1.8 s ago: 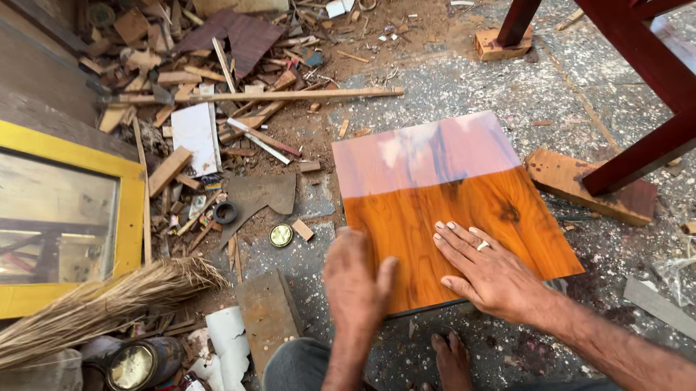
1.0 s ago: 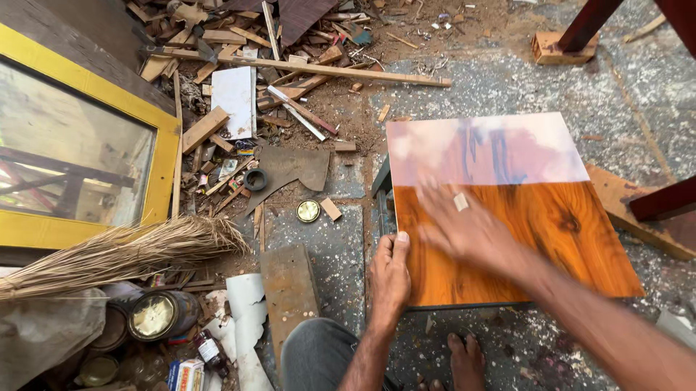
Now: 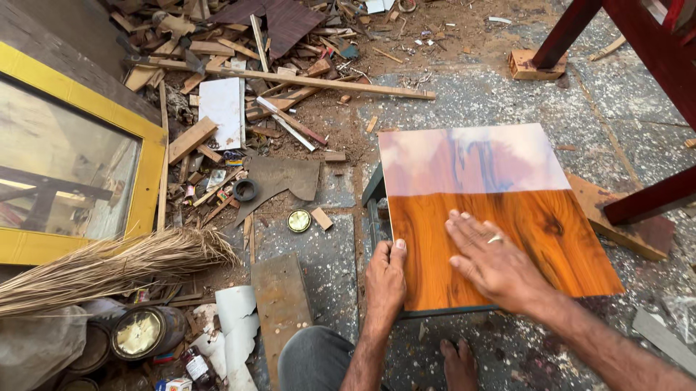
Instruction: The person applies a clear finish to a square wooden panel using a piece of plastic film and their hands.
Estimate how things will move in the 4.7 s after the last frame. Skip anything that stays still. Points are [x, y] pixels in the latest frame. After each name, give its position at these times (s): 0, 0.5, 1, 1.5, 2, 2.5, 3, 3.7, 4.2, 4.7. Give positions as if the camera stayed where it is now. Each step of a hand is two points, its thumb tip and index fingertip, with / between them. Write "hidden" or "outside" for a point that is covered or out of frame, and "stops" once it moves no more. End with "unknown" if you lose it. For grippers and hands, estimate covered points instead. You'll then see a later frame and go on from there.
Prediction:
glossy square wood-grain panel: [484, 212] [483, 211] [486, 220] [466, 217] [482, 213] [475, 216] [473, 213] [477, 206] [486, 204] [487, 206]
left hand: [398, 240]/[400, 251] [394, 240]/[395, 246] [485, 160]/[470, 142] [485, 123]/[467, 119] [482, 126]/[465, 123] [482, 124]/[464, 121] [481, 125]/[464, 121] [489, 133]/[473, 114] [397, 277]/[382, 268] [396, 279]/[382, 280]
right hand: [450, 250]/[448, 211] [433, 159]/[444, 128] [514, 256]/[523, 219] [499, 117]/[510, 98] [502, 153]/[496, 127] [505, 137]/[499, 117] [489, 97]/[487, 82] [567, 296]/[579, 258] [601, 264]/[601, 259] [603, 263]/[606, 264]

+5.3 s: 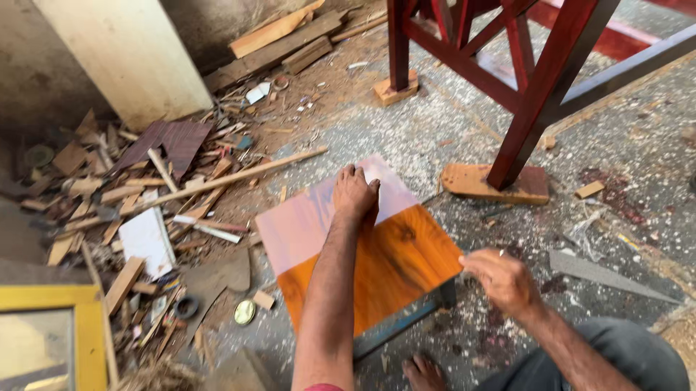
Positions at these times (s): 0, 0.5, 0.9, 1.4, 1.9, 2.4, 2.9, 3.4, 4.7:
glossy square wood-grain panel: [357, 239] [352, 251] [352, 254] [351, 257] [350, 258] [363, 243] [367, 241] [351, 248] [359, 250]
left hand: [377, 182]/[360, 171] [374, 165]/[361, 164] [374, 166]/[362, 164] [374, 167]/[362, 165] [373, 168]/[361, 166] [293, 213]/[273, 211] [279, 215]/[269, 215] [286, 295]/[273, 296] [368, 316]/[332, 293]
right hand: [469, 267]/[463, 261] [475, 272]/[461, 267] [470, 274]/[459, 270] [471, 275]/[460, 273] [470, 275]/[459, 274] [446, 291]/[437, 278] [347, 341]/[337, 337] [431, 269]/[431, 261] [391, 297]/[384, 277]

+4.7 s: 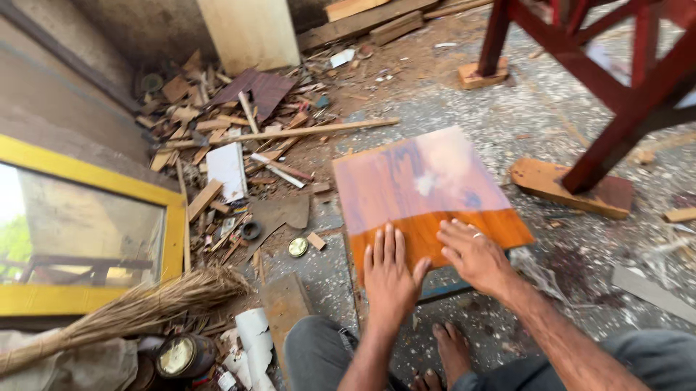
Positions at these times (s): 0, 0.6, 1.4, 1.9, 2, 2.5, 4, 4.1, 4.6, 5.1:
glossy square wood-grain panel: [426, 201] [416, 192] [414, 188] [411, 191] [410, 188] [413, 194] stops
left hand: [423, 259]/[393, 231] [372, 268]/[372, 277] [386, 270]/[383, 279] [382, 276]/[377, 276] [385, 276]/[379, 280] [371, 273]/[371, 278] [359, 268]/[360, 272] stops
right hand: [446, 250]/[443, 233] [326, 205]/[326, 176] [293, 158]/[293, 152] [344, 260]/[323, 241] [334, 216]/[318, 194] [342, 184]/[330, 178] [394, 235]/[391, 200] [362, 255]/[357, 220] [415, 228]/[415, 199] [324, 258]/[317, 232]

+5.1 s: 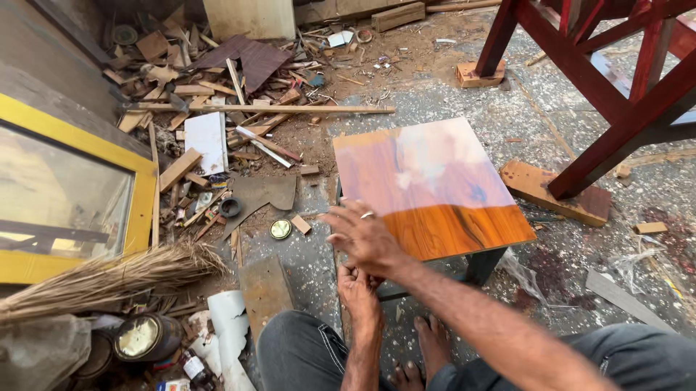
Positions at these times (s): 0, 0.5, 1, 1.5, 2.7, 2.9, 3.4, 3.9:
glossy square wood-grain panel: [424, 187] [417, 190] [423, 188] [426, 185] [417, 189] [419, 188] [410, 189] [418, 190]
left hand: [361, 255]/[363, 258] [364, 257]/[362, 260] [364, 254]/[364, 259] [368, 254]/[374, 267] [361, 262]/[353, 271] [401, 256]/[384, 250] [434, 258]/[422, 251] [443, 262]/[426, 254]
right hand: [333, 242]/[324, 215] [470, 205]/[476, 178] [364, 247]/[360, 217] [354, 176]/[352, 156] [381, 182]/[386, 159] [408, 235]/[409, 205] [359, 119]/[356, 102] [373, 193]/[359, 171]

